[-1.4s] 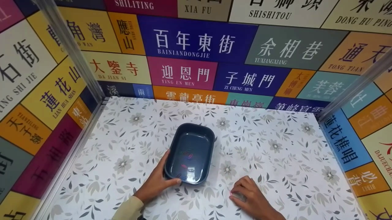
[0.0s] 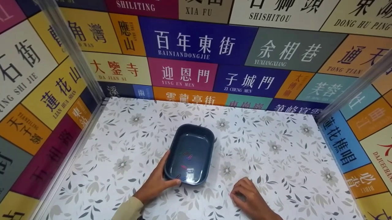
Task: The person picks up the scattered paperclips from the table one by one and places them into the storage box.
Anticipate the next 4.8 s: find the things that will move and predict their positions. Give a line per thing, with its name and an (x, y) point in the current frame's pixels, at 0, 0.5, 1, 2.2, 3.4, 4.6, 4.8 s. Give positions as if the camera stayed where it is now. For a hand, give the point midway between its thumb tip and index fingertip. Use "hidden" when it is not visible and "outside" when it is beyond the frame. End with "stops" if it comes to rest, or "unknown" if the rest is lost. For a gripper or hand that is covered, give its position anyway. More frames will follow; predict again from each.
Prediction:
small paperclip: hidden hidden (227, 187) (219, 176) (204, 156) (190, 151) (189, 151)
right hand: (234, 192) (233, 189) (231, 183) (223, 172) (210, 154) (196, 147) (194, 148)

